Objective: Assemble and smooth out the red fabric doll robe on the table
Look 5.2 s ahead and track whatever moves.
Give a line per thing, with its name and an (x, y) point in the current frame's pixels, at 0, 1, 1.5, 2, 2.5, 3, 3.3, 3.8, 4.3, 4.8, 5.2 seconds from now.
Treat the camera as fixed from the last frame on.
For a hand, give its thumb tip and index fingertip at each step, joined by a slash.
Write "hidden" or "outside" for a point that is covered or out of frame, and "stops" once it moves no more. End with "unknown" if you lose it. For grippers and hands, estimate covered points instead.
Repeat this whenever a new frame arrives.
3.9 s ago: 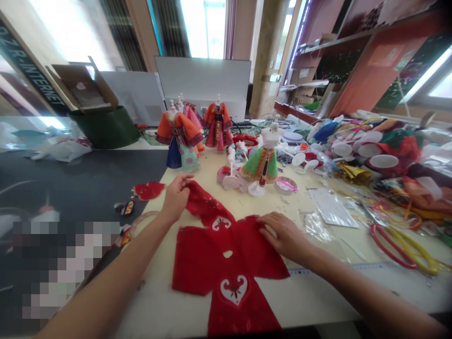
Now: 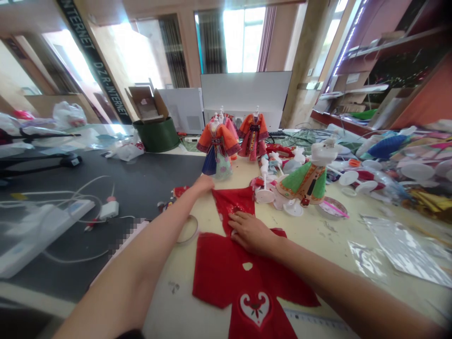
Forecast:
red fabric doll robe: (247, 266) (247, 265) (233, 264) (230, 257) (249, 263) (248, 265) (249, 263) (248, 259) (237, 249) (233, 246) (235, 245)
thin roll of tape: (185, 229) (185, 229) (185, 229) (185, 229) (185, 229) (186, 228) (196, 205) (203, 199) stops
right hand: (232, 235)/(228, 225) (233, 231)/(228, 221) (254, 234)/(255, 229) (268, 225)/(269, 219) (350, 251)/(349, 256) (295, 298)/(284, 294) (282, 317)/(271, 313) (364, 315)/(351, 302) (362, 330)/(351, 328) (295, 266)/(294, 270) (313, 251)/(307, 255)

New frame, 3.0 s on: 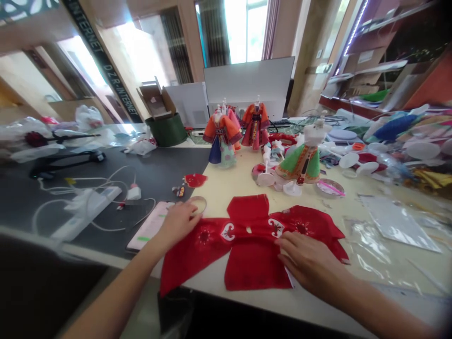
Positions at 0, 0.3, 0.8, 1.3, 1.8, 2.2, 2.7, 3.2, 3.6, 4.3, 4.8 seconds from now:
red fabric doll robe: (248, 230) (249, 229) (248, 227) (239, 218) (236, 217) (237, 216) (238, 219) (239, 217) stops
thin roll of tape: (196, 205) (204, 188) (209, 183) stops
left hand: (198, 212)/(196, 218) (211, 198)/(208, 193) (232, 257)/(238, 236) (234, 228)/(236, 218) (275, 235)/(274, 243) (276, 244)/(276, 247) (278, 253)/(284, 246) (282, 236)/(291, 219) (297, 238)/(300, 224) (291, 210)/(293, 204) (290, 206)/(292, 209)
right hand: (284, 251)/(277, 250) (274, 265)/(266, 264) (342, 263)/(333, 256) (338, 272)/(330, 273) (288, 232)/(288, 236) (305, 220)/(300, 224) (312, 208)/(309, 209) (318, 214)/(315, 215) (312, 212)/(312, 205) (311, 206)/(311, 199) (308, 209)/(306, 204)

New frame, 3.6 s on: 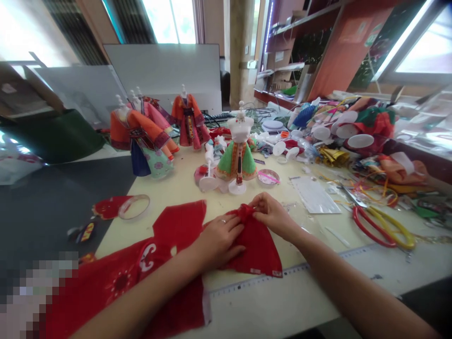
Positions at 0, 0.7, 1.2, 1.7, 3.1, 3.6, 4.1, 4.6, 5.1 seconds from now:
left hand: (244, 247)/(246, 228) (234, 219)/(235, 210) (232, 214)/(235, 217) (236, 220)/(238, 224) (231, 211)/(231, 211) (224, 208)/(223, 206) (225, 208)/(221, 209) (223, 210)/(225, 210) (229, 210)/(229, 214)
right hand: (255, 212)/(254, 205) (252, 208)/(251, 200) (248, 214)/(245, 209) (242, 220)/(242, 222) (250, 197)/(252, 204) (255, 197)/(254, 200) (242, 212)/(239, 212) (240, 226)/(240, 230) (245, 208)/(246, 211)

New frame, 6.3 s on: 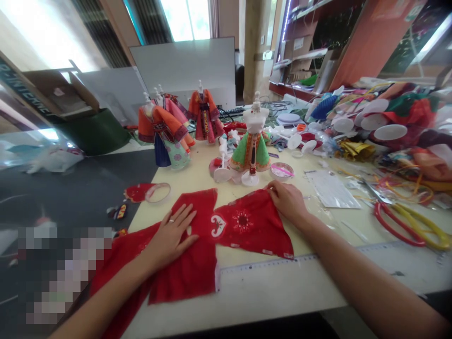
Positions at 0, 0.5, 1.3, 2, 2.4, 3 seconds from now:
red fabric doll robe: (189, 230) (193, 230) (187, 235) (185, 236) (186, 238) (182, 241)
left hand: (197, 235)/(199, 212) (192, 248)/(195, 223) (204, 324)/(216, 293) (202, 329)/(212, 292) (202, 329)/(212, 298) (163, 302)/(166, 274)
right hand: (271, 189)/(268, 190) (276, 207)/(270, 207) (229, 284)/(215, 280) (237, 298)/(224, 297) (242, 298)/(230, 299) (223, 318)/(212, 315)

